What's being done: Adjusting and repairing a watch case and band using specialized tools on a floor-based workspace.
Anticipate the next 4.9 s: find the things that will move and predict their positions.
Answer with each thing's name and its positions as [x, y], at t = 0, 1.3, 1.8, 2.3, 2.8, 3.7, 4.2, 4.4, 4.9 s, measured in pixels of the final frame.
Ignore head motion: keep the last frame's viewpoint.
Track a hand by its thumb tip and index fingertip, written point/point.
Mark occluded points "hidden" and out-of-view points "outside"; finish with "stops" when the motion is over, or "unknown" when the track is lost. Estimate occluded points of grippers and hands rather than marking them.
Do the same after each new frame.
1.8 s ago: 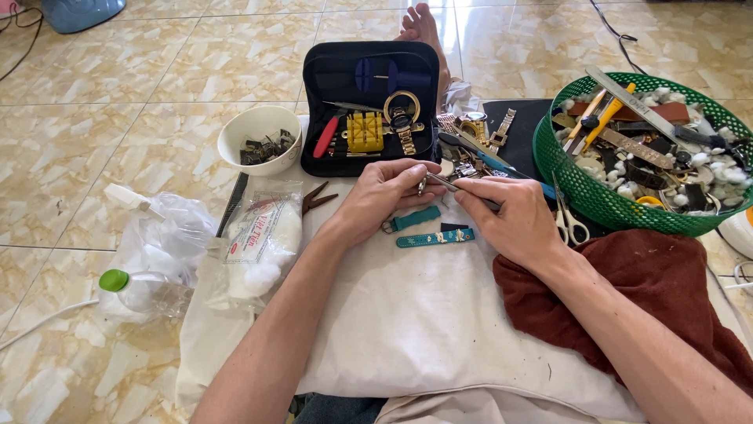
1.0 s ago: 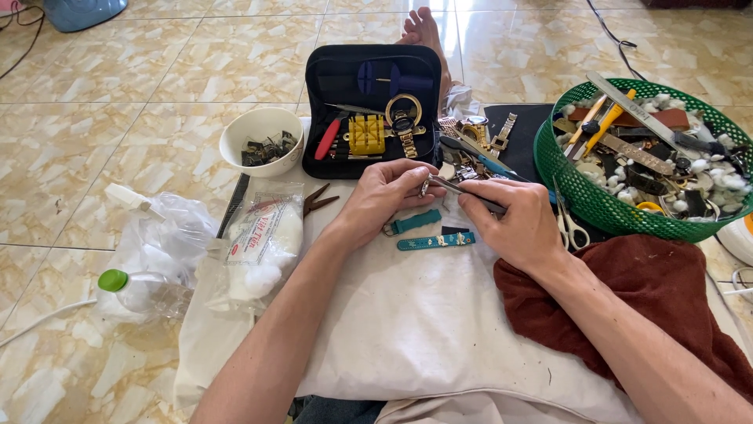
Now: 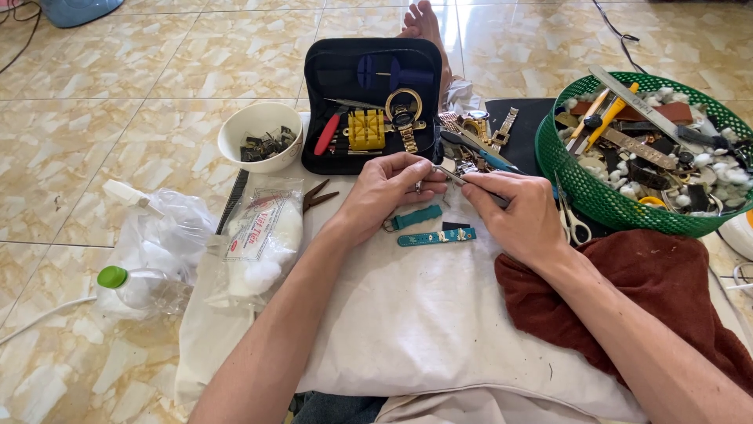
small silver watch case with blue dial: [419, 185] [429, 170] stops
left hand: [427, 162]/[436, 164] [440, 187]/[438, 159] stops

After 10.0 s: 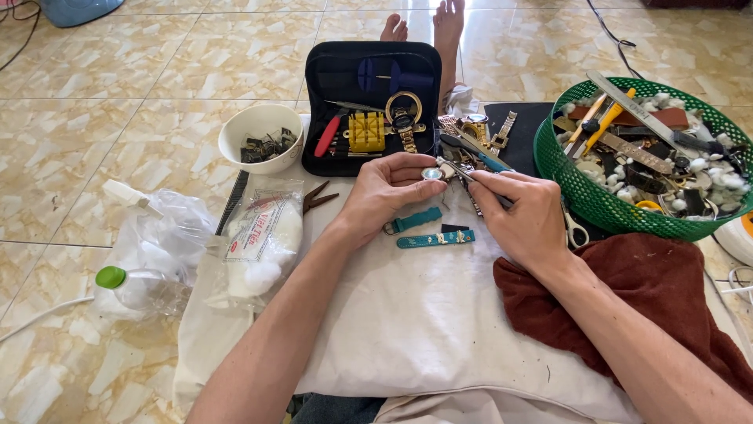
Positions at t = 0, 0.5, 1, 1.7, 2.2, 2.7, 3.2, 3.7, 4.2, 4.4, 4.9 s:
left hand: [443, 192]/[436, 160] [441, 182]/[437, 161] [442, 193]/[434, 159] [440, 192]/[434, 158] [437, 178]/[433, 158] [437, 194]/[435, 159] [438, 197]/[436, 160] [436, 191]/[432, 155] [439, 198]/[437, 162] [437, 191]/[434, 157] [440, 200]/[439, 164]

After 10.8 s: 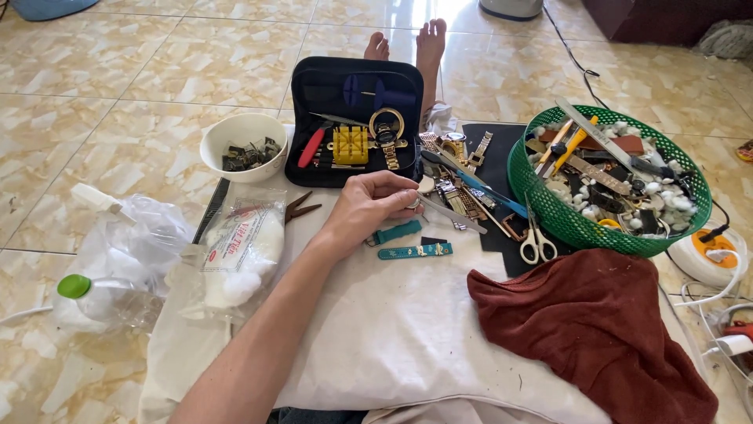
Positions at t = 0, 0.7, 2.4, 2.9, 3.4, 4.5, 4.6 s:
metal tweezers: [453, 214] [453, 214] [453, 214] [453, 214] [453, 214] [443, 200] [444, 199]
right hand: [721, 388]/[708, 377] [670, 362]/[669, 348] unknown

